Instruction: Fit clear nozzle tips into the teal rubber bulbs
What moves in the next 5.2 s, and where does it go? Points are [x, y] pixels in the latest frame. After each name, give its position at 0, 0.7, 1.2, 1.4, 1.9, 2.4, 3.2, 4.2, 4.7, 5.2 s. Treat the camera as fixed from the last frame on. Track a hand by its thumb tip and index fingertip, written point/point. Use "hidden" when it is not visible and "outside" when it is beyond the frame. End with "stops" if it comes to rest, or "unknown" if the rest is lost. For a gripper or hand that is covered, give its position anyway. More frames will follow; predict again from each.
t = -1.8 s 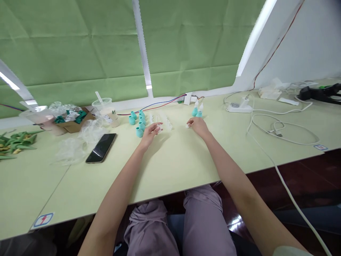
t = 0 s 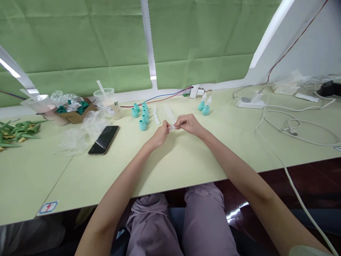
teal rubber bulb: [143, 126] [143, 126] [143, 126] [143, 126] [143, 126] [140, 124] [166, 126] [166, 124] [176, 117] [198, 113]
white plastic nozzle collar: [170, 127] [171, 120] [174, 123] [173, 122] [169, 123] [175, 114] [173, 122] [170, 118] [181, 113] [195, 109]
clear nozzle tip: [174, 127] [175, 119] [177, 123] [177, 122] [174, 122] [178, 113] [177, 120] [173, 114] [185, 109] [198, 105]
left hand: [170, 127]/[169, 129] [171, 120]/[170, 123] [174, 125]/[173, 128] [174, 125]/[173, 128] [165, 116]/[165, 119] [145, 123]/[139, 122] [170, 127]/[169, 126] [166, 123]/[163, 116] [154, 115]/[150, 113] [121, 121]/[119, 118]
right hand: [175, 127]/[178, 129] [174, 121]/[174, 117] [176, 125]/[177, 122] [174, 125]/[176, 123] [172, 125]/[171, 120] [181, 112]/[178, 111] [174, 124]/[172, 121] [171, 123]/[172, 109] [176, 118]/[175, 115] [194, 112]/[197, 112]

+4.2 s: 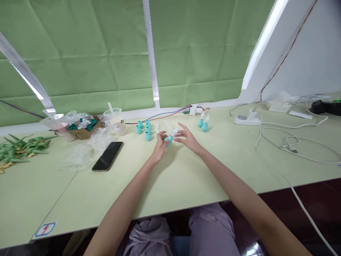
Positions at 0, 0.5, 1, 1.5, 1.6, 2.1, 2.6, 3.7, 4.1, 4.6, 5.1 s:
teal rubber bulb: [168, 141] [177, 135] [198, 130] [201, 128] [204, 128] [209, 130] stops
white plastic nozzle collar: [172, 135] [182, 131] [194, 127] [204, 124] [206, 123] [211, 125] stops
clear nozzle tip: [175, 132] [185, 128] [197, 123] [206, 120] [207, 119] [213, 122] stops
white plastic nozzle collar: [160, 138] [160, 138] [160, 138] [160, 138] [160, 138] [160, 138] [160, 138] [159, 138] [153, 134] [155, 136] [156, 139]
left hand: [168, 139]/[166, 133] [157, 132]/[154, 130] [127, 138]/[126, 135] [131, 139]/[132, 135] [132, 139]/[133, 135] [134, 139]/[136, 136] [136, 139]/[138, 137] [141, 138]/[142, 134] [154, 135]/[154, 132] [156, 137]/[155, 135] [158, 141]/[158, 138]
right hand: [173, 140]/[174, 127] [178, 135]/[177, 132] [195, 129]/[198, 129] [199, 131]/[201, 129] [203, 130]/[205, 127] [208, 131]/[210, 128] [207, 134]/[211, 126] [159, 137]/[159, 138] [155, 136]/[156, 135] [167, 128]/[165, 128] [166, 128]/[165, 128]

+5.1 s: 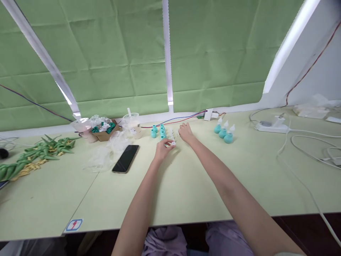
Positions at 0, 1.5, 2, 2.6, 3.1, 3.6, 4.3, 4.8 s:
white plastic nozzle collar: [173, 144] [176, 148] [176, 150] [183, 148] [186, 149] [191, 150] [192, 150] [191, 144]
left hand: [175, 145]/[174, 143] [175, 150]/[175, 148] [176, 152]/[177, 149] [184, 150]/[183, 148] [186, 150]/[186, 148] [189, 149]/[190, 149] [191, 151]/[191, 151] [188, 145]/[193, 141]
right hand: [181, 133]/[180, 132] [181, 138]/[180, 138] [178, 134]/[178, 135] [184, 146]/[185, 148] [187, 148]/[187, 147] [193, 152]/[192, 149] [192, 153]/[191, 149] [193, 145]/[192, 144]

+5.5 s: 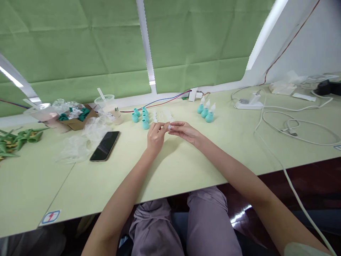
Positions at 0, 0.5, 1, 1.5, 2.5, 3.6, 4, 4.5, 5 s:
white plastic nozzle collar: [169, 127] [173, 129] [171, 127] [169, 126] hidden hidden hidden [157, 125] [161, 126]
clear nozzle tip: [174, 126] [174, 126] [174, 126] [174, 126] [174, 126] [174, 126] [192, 126] stops
left hand: [166, 128]/[171, 123] [168, 132]/[174, 126] [167, 129]/[170, 125] [169, 128]/[168, 124] [143, 126]/[138, 122] [144, 126]/[139, 122] [144, 126]/[139, 121] [161, 127]/[160, 121] [165, 127]/[165, 124]
right hand: [171, 128]/[170, 125] [172, 132]/[171, 128] [173, 127]/[169, 124] [172, 124]/[170, 125] [173, 116]/[170, 117] [160, 118]/[160, 118] [157, 122]/[155, 123] [160, 126]/[158, 124] [167, 129]/[168, 126]

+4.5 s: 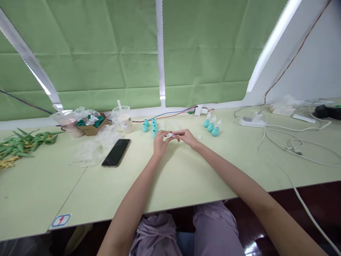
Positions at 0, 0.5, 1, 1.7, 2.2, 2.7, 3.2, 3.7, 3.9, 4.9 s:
white plastic nozzle collar: [169, 135] [173, 136] [176, 139] [168, 139] [168, 142] [176, 139] [183, 135] [182, 137] stops
left hand: [172, 137]/[171, 132] [176, 137]/[177, 135] [179, 141]/[178, 140] [168, 142]/[168, 139] [166, 137]/[163, 133] [174, 137]/[172, 130] [184, 138]/[184, 135] [185, 139]/[180, 136] stops
right hand: [172, 136]/[170, 134] [178, 139]/[178, 137] [178, 140]/[177, 139] [201, 129]/[196, 128] [204, 134]/[200, 135] [202, 135]/[200, 137] [201, 127]/[198, 125] [184, 134]/[182, 133] [184, 133]/[182, 134] [183, 138]/[181, 136]

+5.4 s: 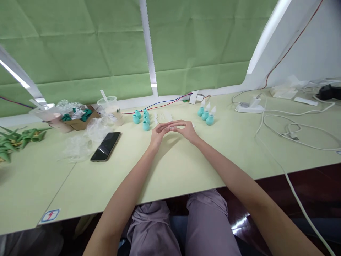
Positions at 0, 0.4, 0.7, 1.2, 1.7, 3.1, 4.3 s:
white plastic nozzle collar: [168, 128] [169, 128] [170, 127] [170, 126] [170, 127] [162, 121] [171, 129]
clear nozzle tip: [194, 126] [194, 126] [194, 126] [194, 126] [194, 126] hidden [174, 127]
left hand: [170, 128]/[169, 125] [171, 128]/[167, 125] [170, 127]/[167, 125] [171, 127]/[171, 122] [169, 128]/[170, 122] [163, 123]/[163, 120] [171, 129]/[173, 134]
right hand: [170, 129]/[169, 126] [169, 132]/[166, 126] [171, 128]/[168, 123] [174, 126]/[171, 122] [172, 126]/[169, 125] [182, 120]/[181, 117] [174, 127]/[174, 124]

